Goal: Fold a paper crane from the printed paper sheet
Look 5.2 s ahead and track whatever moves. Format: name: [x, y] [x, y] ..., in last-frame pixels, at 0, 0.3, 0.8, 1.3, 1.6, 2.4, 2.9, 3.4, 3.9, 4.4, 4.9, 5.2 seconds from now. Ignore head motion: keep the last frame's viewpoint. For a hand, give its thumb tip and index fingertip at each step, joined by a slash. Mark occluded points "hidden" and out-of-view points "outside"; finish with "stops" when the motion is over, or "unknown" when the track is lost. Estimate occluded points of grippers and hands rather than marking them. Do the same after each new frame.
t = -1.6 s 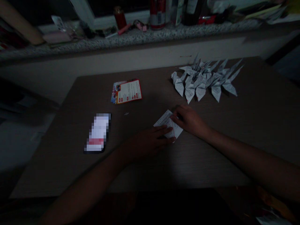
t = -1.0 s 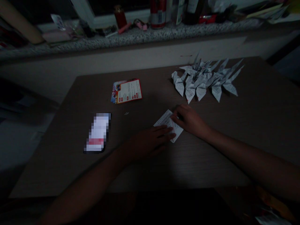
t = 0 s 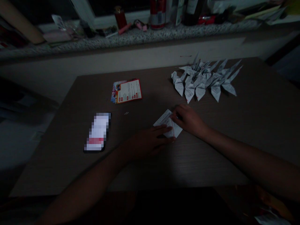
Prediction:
left hand: [164, 147]/[175, 141] [163, 148]/[174, 144] [165, 146]/[174, 137] [165, 145]/[175, 138] [166, 146]/[174, 139] [170, 146]/[174, 133] [169, 145]/[174, 133] [169, 150]/[177, 139] [169, 154]/[177, 137] [170, 151]/[175, 136] [167, 153]/[175, 141] [167, 154]/[175, 142]
right hand: [172, 116]/[174, 118] [172, 116]/[174, 118] [172, 116]/[174, 118] [172, 116]/[174, 118] [172, 116]/[174, 118] [180, 136]/[171, 123] [181, 135]/[172, 120] [179, 131]/[171, 118] [175, 130]/[168, 117] stops

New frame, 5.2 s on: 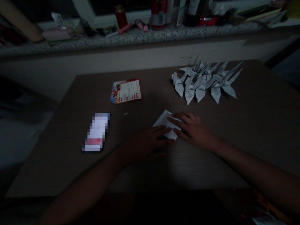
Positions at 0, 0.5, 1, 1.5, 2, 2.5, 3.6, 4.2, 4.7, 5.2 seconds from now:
folded printed paper sheet: [167, 126] [167, 126] [167, 126] [167, 126] [167, 125] [167, 126] [164, 132] [166, 131] [168, 129] [168, 129]
left hand: [166, 156]/[174, 143] [166, 155]/[175, 142] [166, 155]/[175, 141] [166, 155]/[174, 142] [168, 154]/[176, 140] [161, 144]/[166, 136] [160, 124]/[157, 125] [161, 130]/[161, 128] [167, 145]/[169, 129] [169, 146]/[171, 130]
right hand: [175, 130]/[168, 119] [173, 131]/[168, 118] [173, 131]/[168, 118] [177, 117]/[174, 114] [176, 116]/[174, 116] [178, 136]/[172, 131] [171, 139]/[163, 133] [174, 140]/[165, 134] [174, 135]/[166, 125] [174, 136]/[169, 125]

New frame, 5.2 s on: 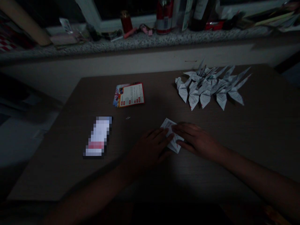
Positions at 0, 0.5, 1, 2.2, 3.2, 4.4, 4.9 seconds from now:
left hand: [172, 154]/[174, 136] [171, 151]/[174, 134] [171, 151]/[174, 135] [174, 167]/[177, 145] [175, 172]/[178, 148] [167, 162]/[172, 144] [163, 150]/[171, 138]
right hand: [177, 143]/[172, 131] [180, 138]/[171, 131] [179, 138]/[170, 130] [176, 139]/[168, 129] [176, 139]/[168, 129] [175, 149]/[169, 128] [175, 147]/[168, 129]

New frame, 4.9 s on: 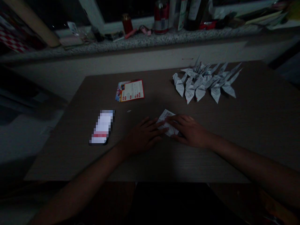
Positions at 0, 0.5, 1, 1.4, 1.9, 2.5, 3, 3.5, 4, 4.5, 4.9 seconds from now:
left hand: [161, 140]/[168, 129] [158, 129]/[160, 118] [166, 142]/[170, 128] [166, 142]/[171, 129] [166, 143]/[171, 128] [165, 142]/[171, 129] [164, 134]/[167, 118] [161, 131]/[165, 121] [163, 129]/[167, 125] [166, 138]/[170, 127] [167, 140]/[171, 128]
right hand: [172, 137]/[166, 121] [172, 137]/[165, 121] [174, 135]/[168, 125] [176, 134]/[169, 126] [176, 132]/[168, 125] [175, 127]/[168, 116] stops

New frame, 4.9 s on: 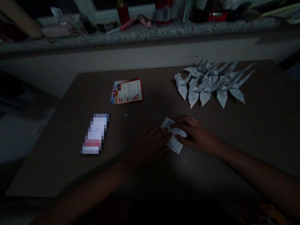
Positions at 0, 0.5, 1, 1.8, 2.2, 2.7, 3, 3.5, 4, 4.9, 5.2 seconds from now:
left hand: [168, 148]/[172, 135] [168, 151]/[173, 137] [169, 154]/[175, 140] [170, 154]/[176, 140] [170, 152]/[174, 135] [172, 151]/[175, 135] stops
right hand: [177, 136]/[170, 128] [177, 128]/[173, 127] [174, 124]/[175, 126] [173, 123]/[174, 126] [173, 123]/[174, 125] [183, 132]/[177, 126] [184, 138]/[176, 128] [185, 138]/[176, 128] [186, 138]/[176, 130] [191, 154]/[179, 147] [192, 157]/[180, 150]

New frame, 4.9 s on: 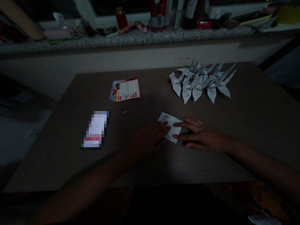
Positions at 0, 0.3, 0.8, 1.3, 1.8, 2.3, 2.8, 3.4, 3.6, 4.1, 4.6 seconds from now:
folded printed paper sheet: [169, 128] [169, 127] [169, 127] [169, 127] [168, 127] [168, 127] [168, 128] [167, 126] [164, 123] [163, 123] [167, 120]
left hand: [167, 141]/[171, 128] [167, 141]/[171, 128] [167, 142]/[170, 128] [167, 142]/[170, 128] [167, 142]/[170, 128] [167, 142]/[171, 128] [167, 143]/[171, 129] [167, 140]/[169, 128] [168, 139]/[165, 125] [161, 132]/[164, 127] [157, 126]/[160, 123]
right hand: [186, 145]/[175, 139] [187, 148]/[176, 141] [188, 151]/[177, 144] [189, 154]/[175, 145] [183, 140]/[173, 125] [181, 136]/[173, 123] [182, 137]/[174, 127] [182, 136]/[173, 126] [181, 140]/[172, 132] [178, 134]/[170, 126] [176, 125]/[172, 114]

